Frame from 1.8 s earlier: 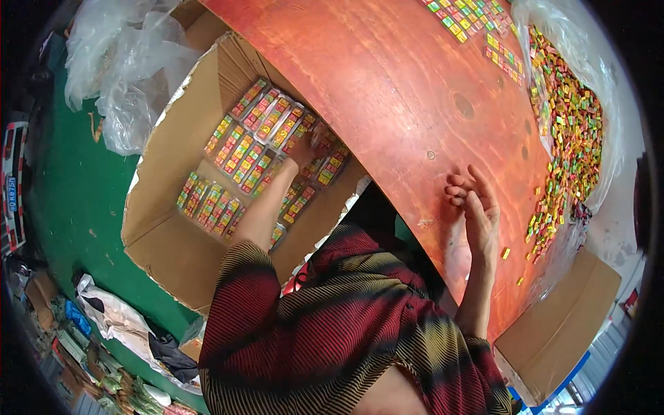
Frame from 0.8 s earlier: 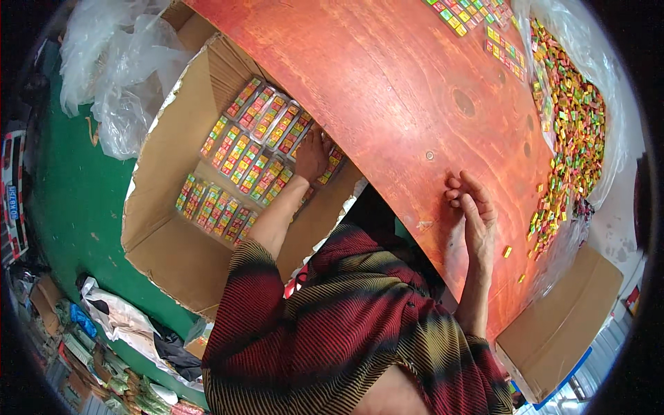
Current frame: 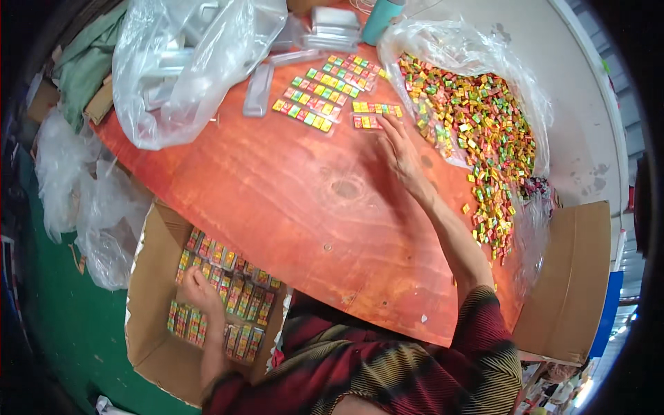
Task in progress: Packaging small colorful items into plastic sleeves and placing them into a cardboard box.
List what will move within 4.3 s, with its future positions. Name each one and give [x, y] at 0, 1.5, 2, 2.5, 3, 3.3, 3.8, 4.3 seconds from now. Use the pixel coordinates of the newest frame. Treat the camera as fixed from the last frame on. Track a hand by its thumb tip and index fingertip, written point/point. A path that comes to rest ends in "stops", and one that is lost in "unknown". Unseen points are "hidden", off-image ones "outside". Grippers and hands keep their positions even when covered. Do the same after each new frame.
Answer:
clear sleeve of colorful blocks: [303, 115] [358, 241] [397, 285] stops
clear sleeve of colorful blocks: [312, 103] [359, 220] [380, 255] stops
clear sleeve of colorful blocks: [320, 90] [359, 199] [386, 235] stops
clear sleeve of colorful blocks: [333, 81] [358, 180] [388, 210] stops
clear sleeve of colorful blocks: [377, 108] [419, 201] [421, 230] [431, 230] [431, 248] [424, 249] [438, 251] [418, 251]
clear sleeve of colorful blocks: [373, 122] [401, 219] [407, 243] [407, 243] [407, 243] [409, 247] [425, 249] [398, 248]
left hand: [204, 269]/[203, 262] [369, 203]/[353, 173] [400, 251]/[397, 227] [412, 237]/[415, 218] [417, 236]/[424, 214] [412, 250]/[410, 237] [424, 247]/[420, 233] [406, 246]/[399, 230]
right hand: [381, 142]/[381, 122] [380, 195]/[385, 171] [436, 227]/[442, 213] [438, 221]/[439, 221] [436, 238]/[436, 241] [435, 251]/[438, 245] [444, 252]/[450, 250] [429, 256]/[433, 252]

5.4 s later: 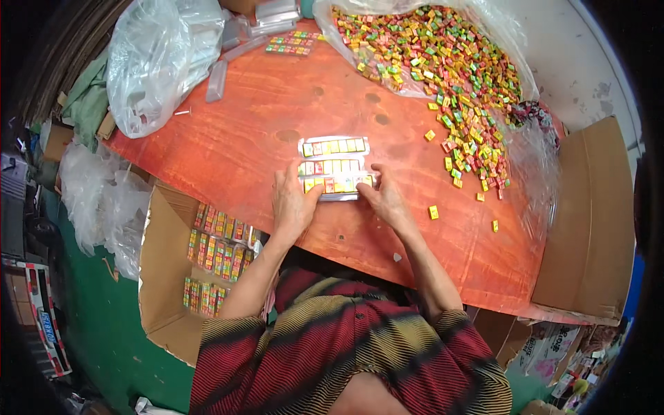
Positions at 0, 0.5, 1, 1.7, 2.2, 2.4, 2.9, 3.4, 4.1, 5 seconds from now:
clear sleeve of colorful blocks: [337, 193] [337, 187] [338, 181] [335, 147] [326, 158] [290, 161] [181, 204] hidden hidden hidden
clear sleeve of colorful blocks: [337, 197] [337, 190] [338, 185] [335, 150] [328, 159] [298, 160] [190, 202] hidden hidden hidden
clear sleeve of colorful blocks: [330, 166] [330, 166] [338, 187] [334, 152] [328, 160] [298, 161] [190, 201] hidden hidden hidden
clear sleeve of colorful blocks: [333, 146] [333, 146] [333, 146] [333, 153] [329, 161] [302, 161] [198, 199] hidden hidden hidden
clear sleeve of colorful blocks: [337, 184] [337, 179] [338, 174] [339, 141] [328, 154] [302, 155] [188, 203] [244, 220] [252, 222] hidden
clear sleeve of colorful blocks: [337, 189] [336, 184] [338, 180] [338, 146] [330, 157] [306, 157] [199, 201] hidden hidden hidden
left hand: [322, 190]/[300, 162] [323, 183]/[297, 158] [322, 174]/[299, 155] [332, 133]/[290, 125] [335, 137]/[333, 144] [306, 139]/[308, 142] [186, 189]/[198, 181] [255, 230]/[248, 221] [274, 220]/[264, 213] [247, 234]/[244, 227]
right hand: [362, 187]/[377, 169] [364, 180]/[371, 167] [362, 170]/[365, 162] [361, 150]/[357, 143] [334, 169]/[333, 150] [305, 174]/[308, 148] [212, 207]/[216, 165] [297, 237]/[294, 207] [307, 237]/[304, 217] [304, 134]/[300, 117]

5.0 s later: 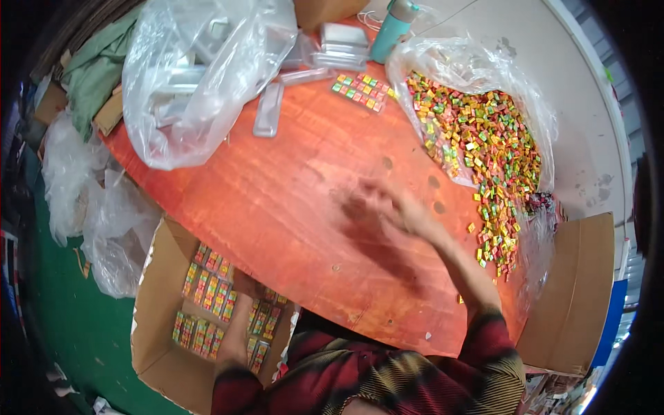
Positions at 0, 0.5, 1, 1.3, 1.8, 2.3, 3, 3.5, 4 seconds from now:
clear sleeve of colorful blocks: [357, 95] [357, 95] [363, 138] [350, 180] [352, 179] [352, 181] [354, 180] [355, 180] hidden
clear sleeve of colorful blocks: [362, 87] [366, 105] [369, 122] [357, 156] [359, 155] [360, 158] [360, 158] [360, 157] hidden
clear sleeve of colorful blocks: [378, 85] [379, 98] [380, 112] [367, 140] [371, 142] [372, 143] [373, 143] [374, 143] hidden
left hand: [256, 267]/[252, 258] [233, 282]/[233, 278] [237, 288]/[236, 287] [233, 276]/[231, 275] [237, 276]/[238, 277] [245, 269]/[236, 273] [272, 262]/[270, 263] [278, 259]/[274, 259] [279, 258]/[274, 256]
right hand: [374, 206]/[370, 183] [390, 94]/[381, 82] [383, 126]/[382, 109] [373, 156]/[377, 133] [376, 159]/[380, 135] [375, 161]/[380, 138] unknown

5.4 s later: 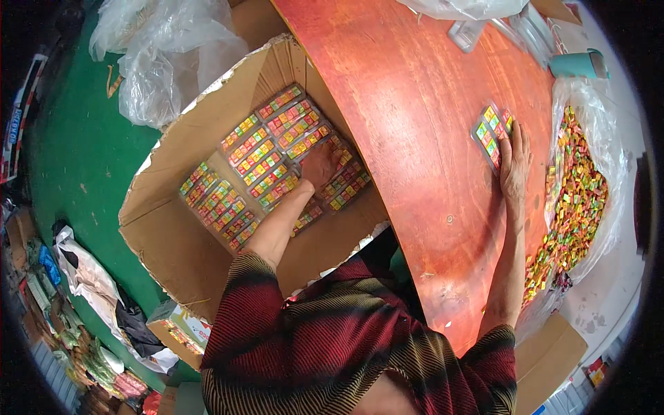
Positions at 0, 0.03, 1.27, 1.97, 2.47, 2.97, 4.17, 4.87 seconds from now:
clear sleeve of colorful blocks: [488, 143] [488, 143] [466, 154] [487, 190] stops
clear sleeve of colorful blocks: [496, 126] [496, 125] [470, 139] [497, 168] stops
clear sleeve of colorful blocks: [508, 121] [508, 121] [477, 125] [507, 159] stops
clear plastic sleeve: hidden hidden hidden hidden hidden [479, 309] [466, 276] [466, 282]
small yellow block: hidden hidden hidden [489, 302] [504, 298] stops
left hand: [342, 154]/[335, 146] [342, 154]/[335, 146] [292, 165]/[293, 166] [365, 238]/[363, 227] [465, 318]/[481, 315] [474, 301]/[479, 299] [444, 306]/[469, 299] [438, 309]/[462, 301]
right hand: [506, 139]/[518, 123] [506, 139]/[518, 123] [477, 151]/[491, 137] [470, 282]/[490, 277] [488, 322]/[498, 324] [458, 321]/[474, 318] [468, 324]/[476, 321] [473, 327]/[481, 322]

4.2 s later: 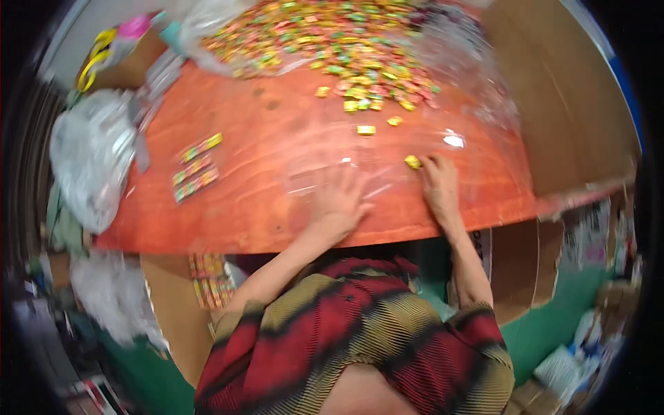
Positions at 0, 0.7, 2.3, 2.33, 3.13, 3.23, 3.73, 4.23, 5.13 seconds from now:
small yellow block: [412, 162] [424, 151] hidden hidden hidden hidden hidden hidden hidden
small yellow block: [365, 130] [365, 130] [305, 122] [304, 122] [301, 140] [301, 140] [310, 139] [290, 147] hidden
small yellow-green block: hidden hidden hidden hidden hidden hidden [372, 136] [308, 142] [344, 138]
left hand: [367, 207]/[367, 175] [350, 222]/[351, 190] [308, 139]/[307, 116] [308, 140]/[306, 118] [310, 149]/[300, 139] [309, 151]/[300, 140] [319, 150]/[313, 137] [300, 158]/[294, 142] [345, 151]/[342, 132]
right hand: [427, 172]/[425, 161] [439, 164]/[435, 151] [372, 97]/[366, 92] [371, 102]/[365, 97] [351, 118]/[344, 112] [353, 117]/[347, 111] [371, 143]/[381, 137] [316, 141]/[311, 127] [374, 129]/[381, 122]

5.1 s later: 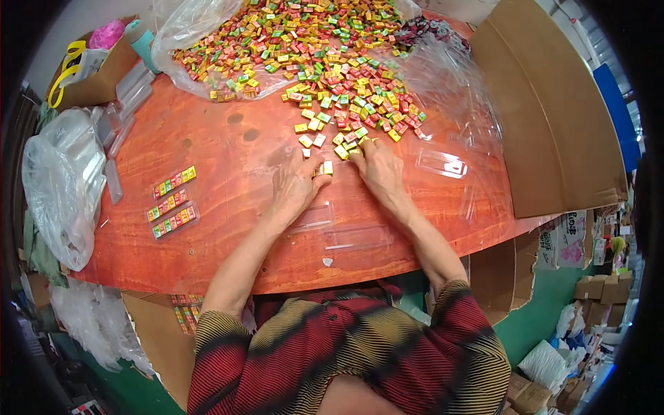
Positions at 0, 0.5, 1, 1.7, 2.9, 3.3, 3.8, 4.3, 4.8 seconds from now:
clear plastic sleeve: [303, 217] [303, 217] [303, 217] [303, 217] [293, 220] [278, 217] [278, 217] [270, 210] [267, 207]
small pink block: hidden hidden hidden hidden [287, 220] [273, 218] hidden hidden hidden
small yellow-green block: [328, 167] [323, 174] [322, 175] [324, 175] [294, 219] [281, 217] [279, 216] [269, 209] hidden
small yellow block: [354, 154] [334, 172] [335, 173] [335, 173] [303, 217] [288, 215] [288, 216] [279, 208] hidden
small yellow block: hidden hidden [356, 171] [347, 173] [311, 216] [295, 214] [296, 215] [287, 209] [290, 206]
left hand: [329, 181]/[326, 161] [323, 184]/[322, 168] [323, 186]/[319, 172] [323, 183]/[320, 168] [289, 236]/[283, 216] [272, 240]/[263, 214] [290, 250]/[267, 213] [268, 227]/[248, 199] [295, 234]/[274, 198]
right hand: [358, 156]/[365, 150] [345, 168]/[339, 157] [363, 176]/[364, 164] [348, 183]/[349, 161] [329, 225]/[317, 208] [306, 225]/[298, 214] [304, 238]/[297, 206] [298, 228]/[291, 195] [326, 212]/[323, 173]

